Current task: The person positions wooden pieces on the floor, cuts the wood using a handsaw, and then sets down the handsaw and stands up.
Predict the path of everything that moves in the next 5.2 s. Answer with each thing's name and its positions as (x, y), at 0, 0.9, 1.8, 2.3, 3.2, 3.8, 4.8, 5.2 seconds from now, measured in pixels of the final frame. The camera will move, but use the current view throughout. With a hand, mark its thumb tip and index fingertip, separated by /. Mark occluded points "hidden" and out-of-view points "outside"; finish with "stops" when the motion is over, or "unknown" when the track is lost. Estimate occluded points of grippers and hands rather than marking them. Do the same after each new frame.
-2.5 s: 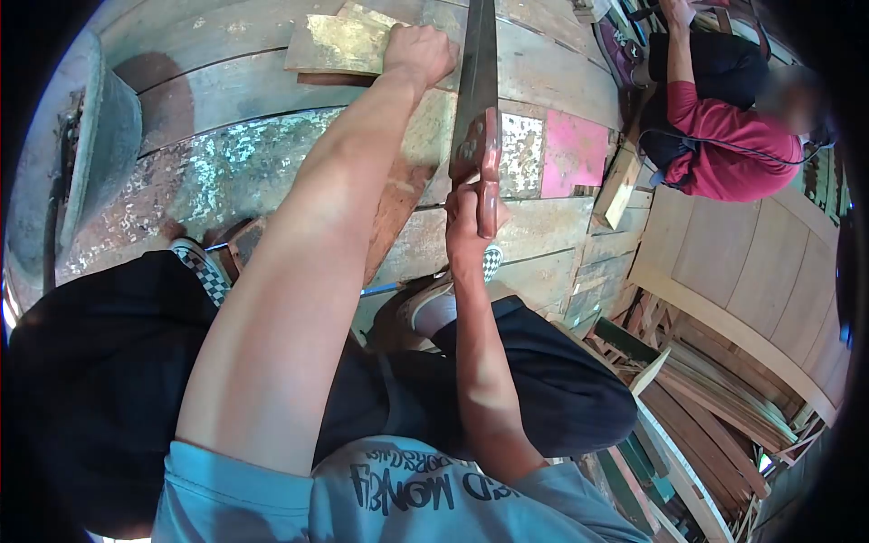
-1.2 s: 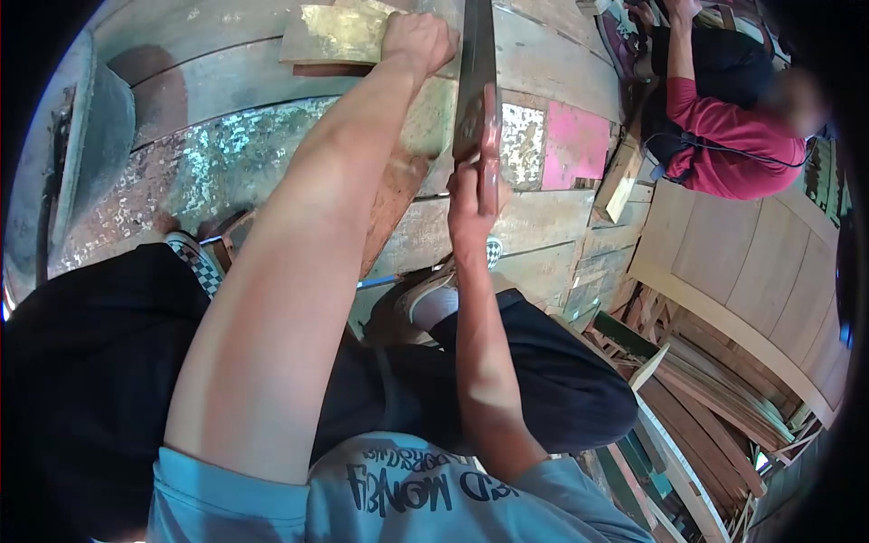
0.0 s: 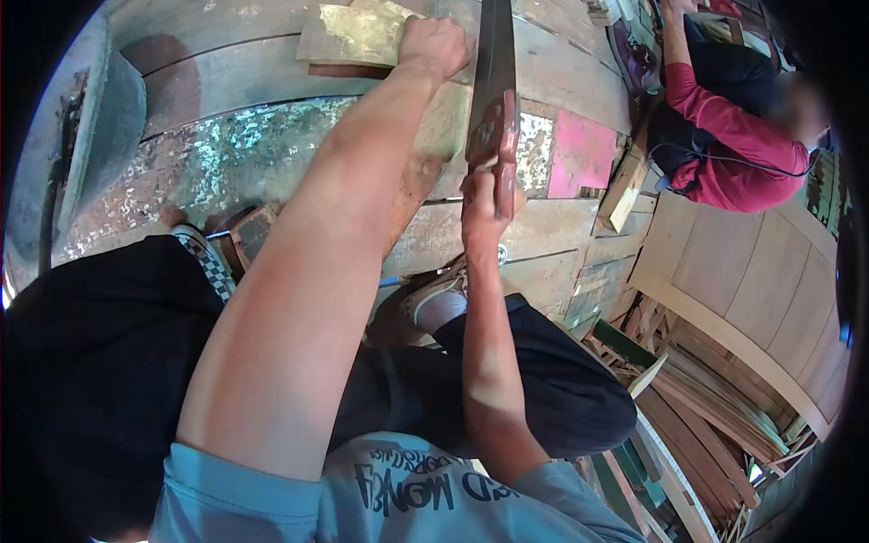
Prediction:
handsaw with reddish wooden handle: (494, 90) (493, 93) (491, 94) (495, 78) (497, 69) (496, 78) stops
right hand: (480, 170)/(475, 179) (478, 181)/(470, 183) (476, 172)/(472, 179) (480, 161)/(474, 169) (484, 151)/(477, 157) (479, 167)/(473, 172) (480, 166)/(472, 170) (486, 154)/(480, 157)

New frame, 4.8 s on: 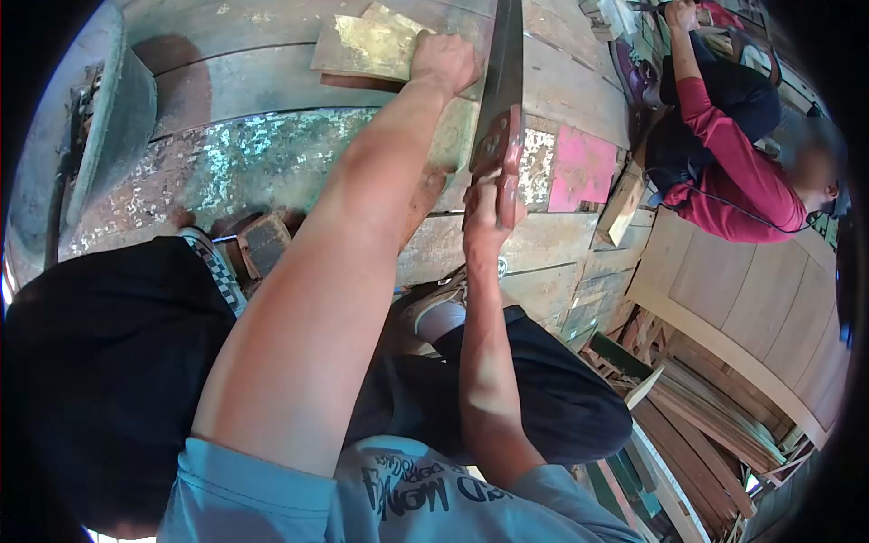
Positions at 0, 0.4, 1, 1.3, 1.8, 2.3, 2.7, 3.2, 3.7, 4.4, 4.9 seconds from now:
right hand: (484, 181)/(476, 185) (490, 169)/(484, 172) (491, 160)/(484, 162) (493, 162)/(486, 167) (485, 179)/(478, 183) (489, 167)/(482, 174) (487, 175)/(482, 180) (489, 170)/(483, 177) (485, 185)/(479, 189) (488, 181)/(494, 167) (489, 180)/(482, 187)

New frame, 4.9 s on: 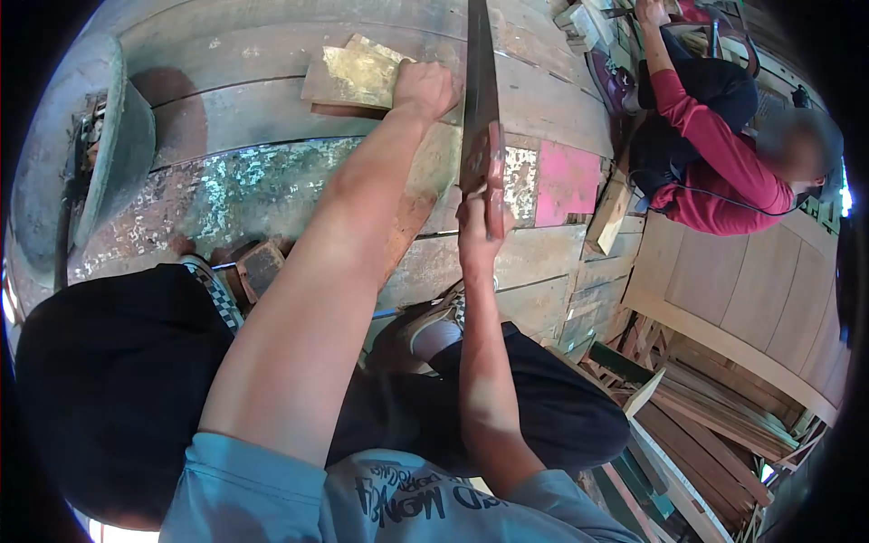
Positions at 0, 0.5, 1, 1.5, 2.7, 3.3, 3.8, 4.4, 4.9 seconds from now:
handsaw with reddish wooden handle: (481, 111) (481, 114) (480, 121) (480, 115) (478, 130) (480, 125) (479, 131) (475, 138) (480, 127)
right hand: (471, 200)/(465, 208) (471, 202)/(465, 210) (470, 209)/(464, 211) (472, 203)/(467, 200) (463, 216)/(458, 220) (471, 210)/(465, 211) (469, 212)/(462, 219) (462, 221)/(484, 185) (468, 206)/(463, 214)

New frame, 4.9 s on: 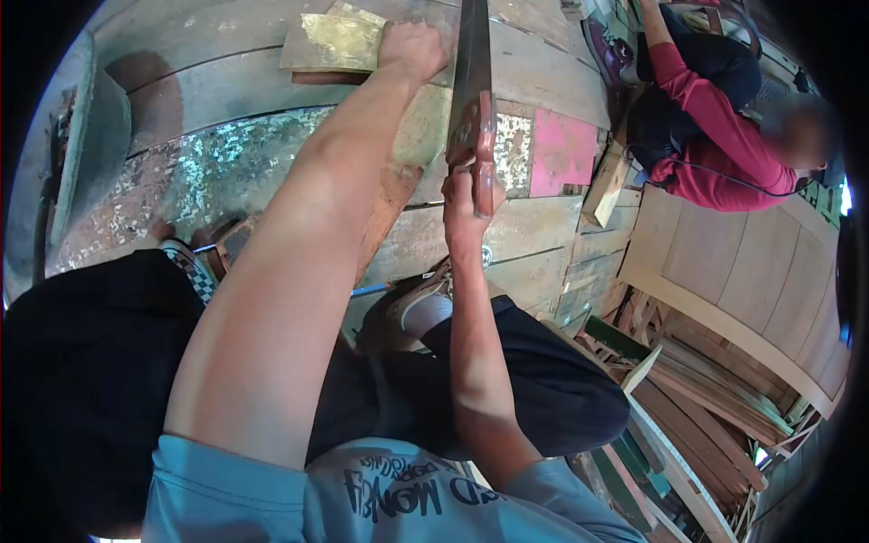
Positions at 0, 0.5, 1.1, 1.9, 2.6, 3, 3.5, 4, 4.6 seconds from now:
right hand: (458, 173)/(454, 182) (457, 182)/(457, 166) (460, 182)/(457, 181) (460, 160)/(456, 154) (457, 171)/(460, 150) (458, 169)/(454, 169) (458, 158)/(457, 171) (460, 173)/(453, 178) (461, 158)/(456, 156)

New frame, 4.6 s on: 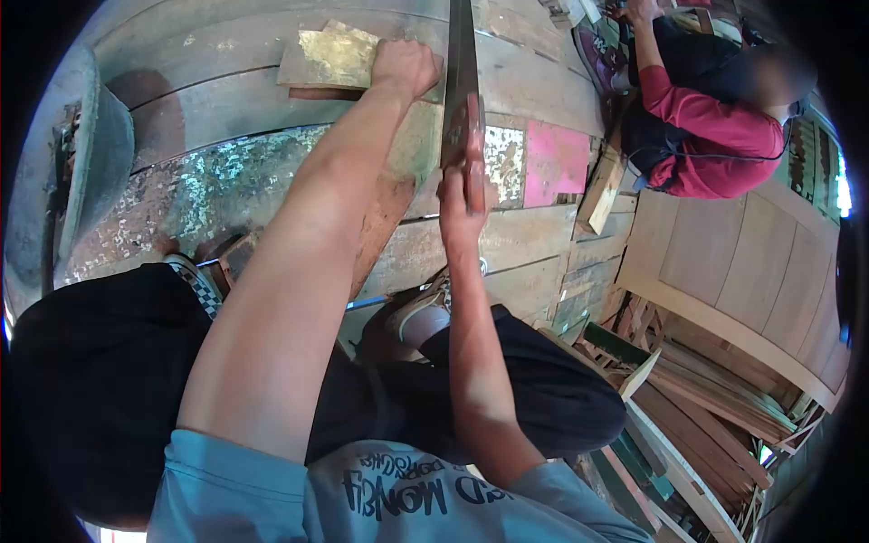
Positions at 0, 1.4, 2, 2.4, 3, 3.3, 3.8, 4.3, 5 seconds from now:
handsaw with reddish wooden handle: (462, 90) (461, 93) (459, 113) (460, 118) (466, 81) (461, 104) (465, 81) (463, 102) (467, 81)
right hand: (453, 173)/(448, 171) (453, 175)/(446, 181) (452, 197)/(464, 162) (454, 195)/(447, 187) (455, 162)/(452, 169) (448, 189)/(450, 167) (453, 160)/(450, 171) (450, 182)/(451, 177) (458, 161)/(449, 167)

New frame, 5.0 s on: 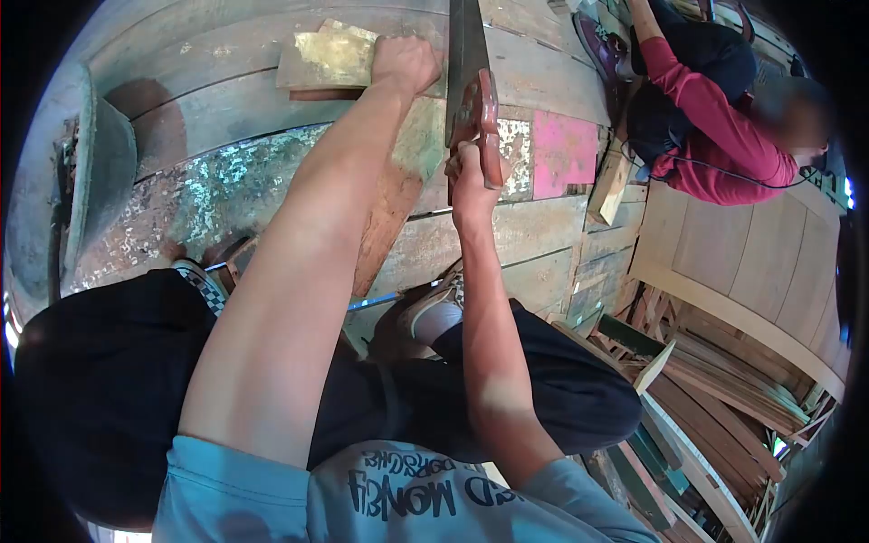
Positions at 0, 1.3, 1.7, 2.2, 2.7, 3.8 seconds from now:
handsaw with reddish wooden handle: (468, 73) (518, 83) (522, 88) (513, 77) (384, 48) (287, 77)
L-shaped wooden board piece: (341, 61) (350, 60) (338, 61) (179, 125) (178, 137) (182, 133)
left hand: (435, 55)/(416, 66) (437, 62)/(418, 66) (426, 58)/(411, 60) (254, 41)/(244, 54) (239, 57)/(232, 65) (243, 49)/(243, 71)
right hand: (463, 155)/(455, 161) (490, 192)/(485, 198) (496, 204)/(493, 207) (474, 171)/(475, 170) (398, 194)/(394, 186) (338, 212)/(342, 214)

